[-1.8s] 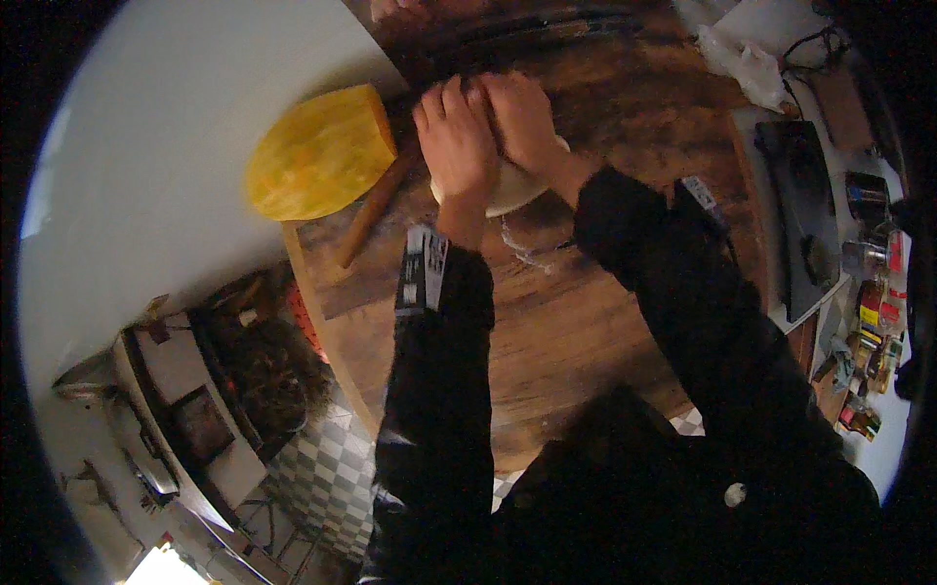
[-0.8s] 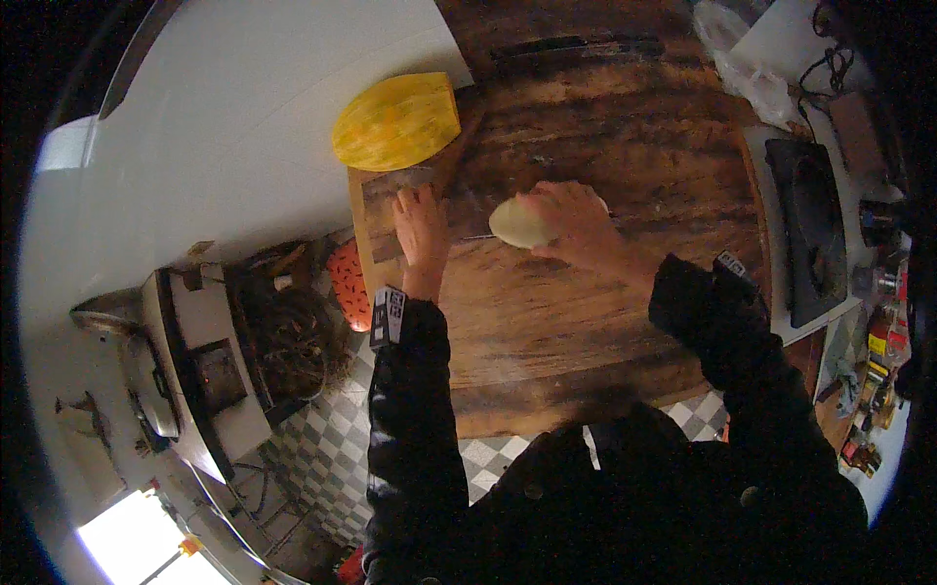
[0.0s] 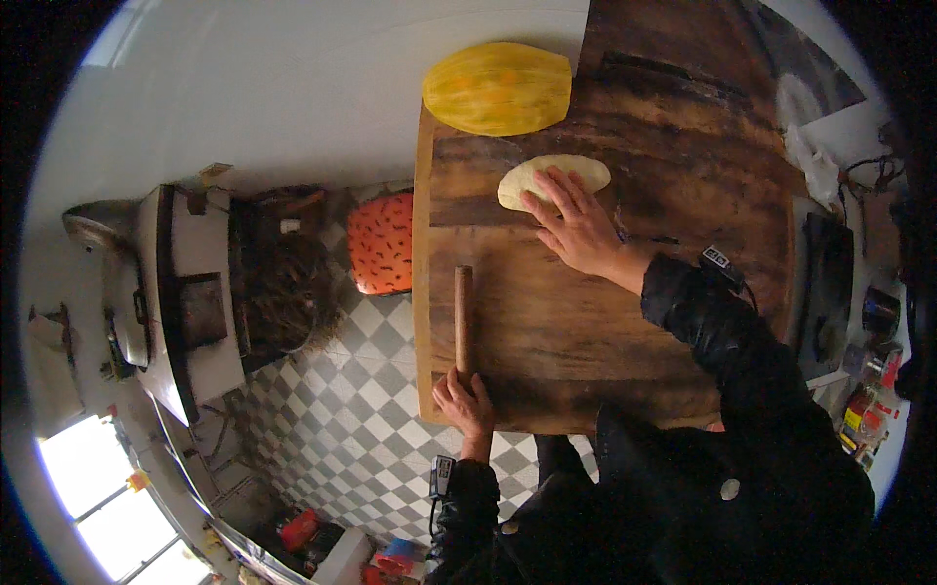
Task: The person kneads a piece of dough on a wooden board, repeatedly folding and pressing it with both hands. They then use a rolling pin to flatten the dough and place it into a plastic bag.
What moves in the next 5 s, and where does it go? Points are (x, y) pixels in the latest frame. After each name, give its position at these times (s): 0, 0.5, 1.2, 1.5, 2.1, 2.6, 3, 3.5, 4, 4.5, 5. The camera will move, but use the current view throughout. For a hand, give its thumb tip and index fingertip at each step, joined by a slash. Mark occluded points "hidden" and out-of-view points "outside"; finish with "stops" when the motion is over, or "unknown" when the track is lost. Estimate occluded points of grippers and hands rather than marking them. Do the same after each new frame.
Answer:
pale dough lump: (552, 180) (530, 159) (574, 263) (574, 275) (574, 294) (577, 338) (586, 281) (554, 357) (519, 317) (522, 303) (665, 334)
short wooden rolling pin: (464, 331) (449, 325) (452, 321) (461, 318) (459, 315) (461, 317) (472, 329) (466, 320) (449, 315) (442, 313) (445, 307)
left hand: (471, 377)/(450, 368) (463, 370)/(441, 362) (466, 367)/(444, 360) (472, 364)/(452, 354) (470, 359)/(450, 351) (479, 360)/(456, 351) (484, 371)/(462, 362) (478, 359)/(457, 350) (458, 357)/(438, 349) (448, 355)/(430, 349) (450, 344)/(434, 340)
right hand: (530, 212)/(524, 179) (501, 182)/(500, 159) (529, 229)/(535, 231) (560, 310)/(568, 301) (531, 244)/(546, 239) (578, 306)/(585, 303) (557, 221)/(568, 223) (565, 321)/(567, 318) (510, 289)/(509, 273) (505, 327)/(510, 283) (618, 371)/(635, 333)

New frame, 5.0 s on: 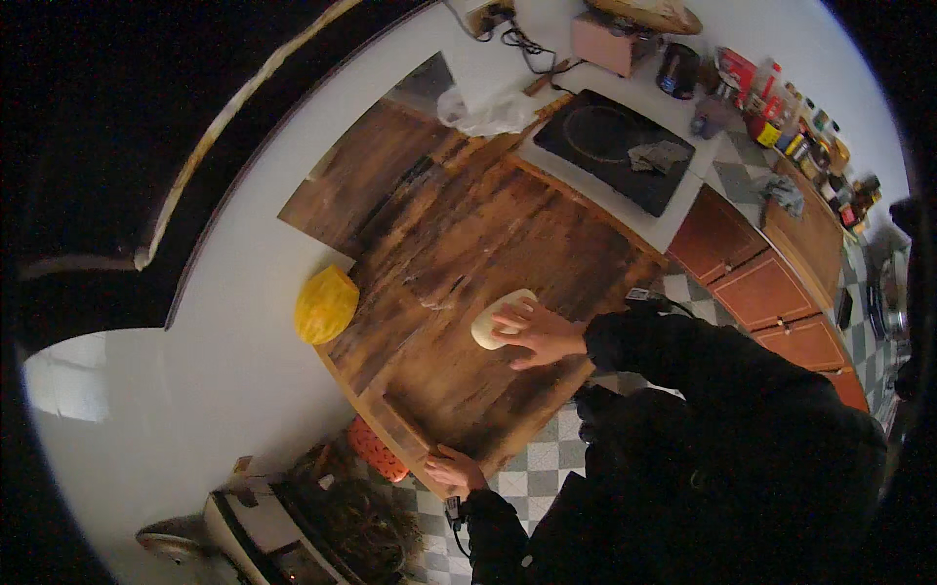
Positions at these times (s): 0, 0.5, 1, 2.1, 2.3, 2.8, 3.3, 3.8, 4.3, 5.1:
short wooden rolling pin: (413, 426) (456, 337) (428, 294) (389, 247) stops
larger translucent plastic bag: (488, 113) (488, 113) (490, 117) (498, 320) (510, 370) (519, 408) (543, 400) (567, 335) (604, 269) (736, 181)
left hand: (440, 445)/(433, 453) (488, 367)/(474, 371) (441, 302)/(429, 300) (481, 396)/(475, 371) (477, 439)/(475, 413) (481, 463)/(481, 430) (547, 453)/(481, 457) (493, 384)/(484, 374) (546, 320)/(530, 310) (683, 154)/(679, 155)
right hand: (521, 361)/(497, 335) (532, 243)/(534, 236) (513, 153)/(514, 147) (525, 266)/(510, 283) (521, 288)/(506, 308) (503, 313)/(504, 344) (550, 283)/(528, 311) (628, 326)/(601, 325) (625, 244)/(620, 242) (764, 202)/(758, 198)

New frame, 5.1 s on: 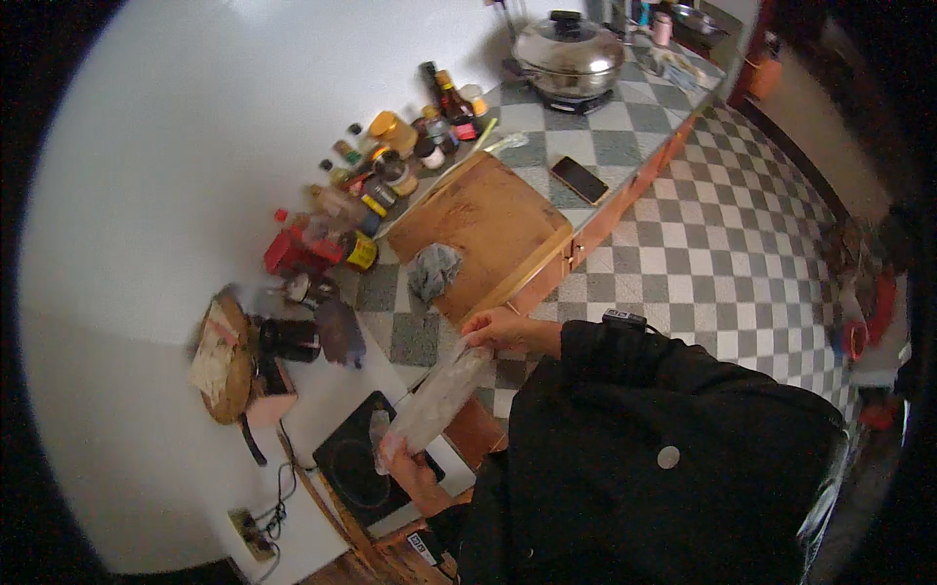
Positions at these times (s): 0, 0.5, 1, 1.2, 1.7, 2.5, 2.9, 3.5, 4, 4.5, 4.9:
pale dough lump: outside outside outside outside outside outside outside outside outside (463, 487) (443, 486)
larger translucent plastic bag: (436, 398) (457, 312) (467, 231) (452, 186) (452, 131) (466, 129) (466, 129) hidden hidden hidden hidden
small clear plastic bag: (511, 142) (511, 142) (511, 142) (501, 141) (498, 118) (507, 133) (439, 351) (464, 505) (435, 513) (445, 503) (432, 501)
left hand: (397, 437)/(396, 430) (422, 365)/(432, 352) (443, 294)/(447, 287) (427, 242)/(431, 240) (473, 162)/(484, 163) (472, 154)/(487, 159) (428, 388)/(419, 385) (473, 526)/(473, 524) (463, 523)/(453, 523) (481, 506)/(468, 506) (458, 503)/(459, 506)
right hand: (467, 346)/(460, 340) (578, 256)/(575, 259) (521, 145)/(526, 148) (507, 147)/(516, 145) (520, 118)/(513, 123) (517, 122)/(510, 134) (441, 316)/(427, 313) (430, 484)/(440, 482) (435, 488)/(434, 484) (455, 476)/(435, 487) (434, 484)/(438, 481)

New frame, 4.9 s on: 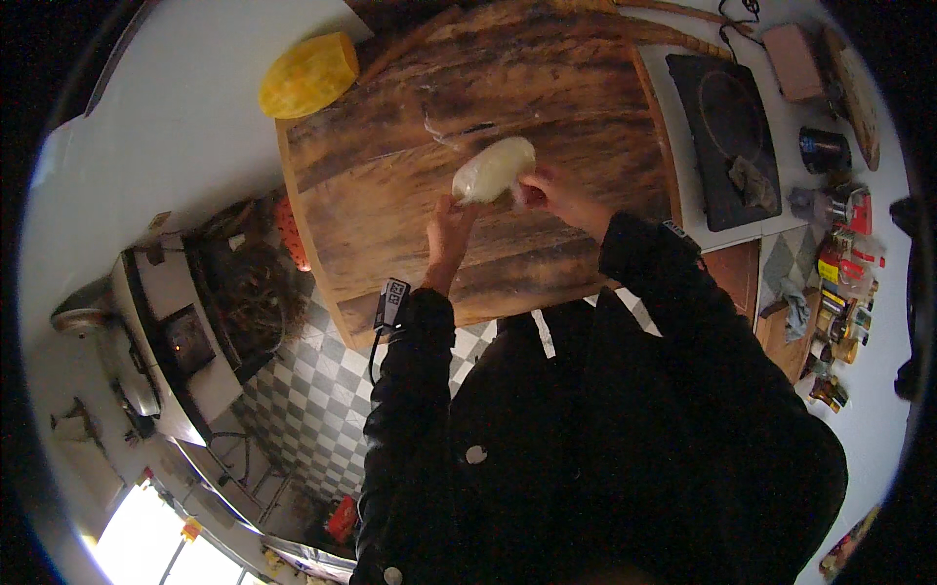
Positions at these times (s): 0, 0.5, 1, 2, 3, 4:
pale dough lump: (493, 170) (462, 157) (417, 224) (414, 272) (438, 256) (451, 271)
small clear plastic bag: (493, 174) (461, 156) (422, 209) (423, 247) (436, 249) (454, 258)
left hand: (474, 206)/(462, 201) (428, 182)/(426, 182) (357, 237)/(350, 220) (401, 255)/(388, 245) (406, 266)/(398, 249) (442, 254)/(446, 244)
right hand: (521, 177)/(518, 177) (479, 168)/(487, 147) (464, 177)/(471, 178) (430, 237)/(420, 227) (430, 251)/(432, 257) (450, 247)/(448, 246)

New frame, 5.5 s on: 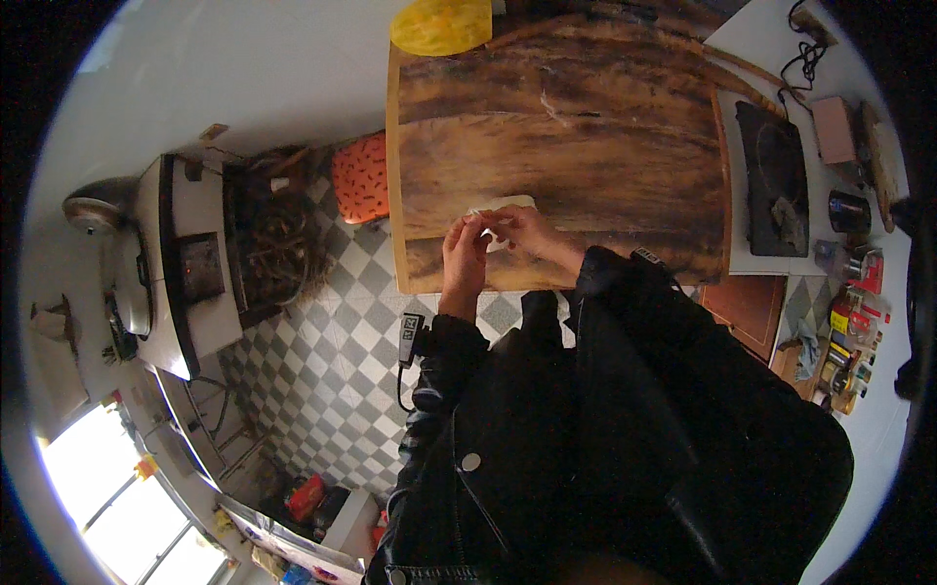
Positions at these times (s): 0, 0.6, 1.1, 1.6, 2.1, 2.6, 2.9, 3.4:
pale dough lump: (498, 221) (499, 217) (496, 219) (508, 218) (507, 220) (498, 217) (495, 207) (401, 490)
small clear plastic bag: (493, 221) (495, 218) (492, 220) (506, 219) (507, 220) (498, 217) (495, 207) (401, 490)
left hand: (472, 219)/(480, 216) (465, 218)/(469, 223) (476, 233)/(474, 226) (483, 231)/(482, 232) (495, 229)/(498, 229) (474, 223)/(470, 227) (492, 221)/(485, 218) (391, 501)/(385, 467)
right hand: (494, 223)/(486, 220) (470, 233)/(481, 237) (477, 231)/(477, 228) (480, 230)/(480, 226) (508, 235)/(496, 218) (517, 203)/(521, 191) (503, 208)/(501, 196) (385, 505)/(363, 482)

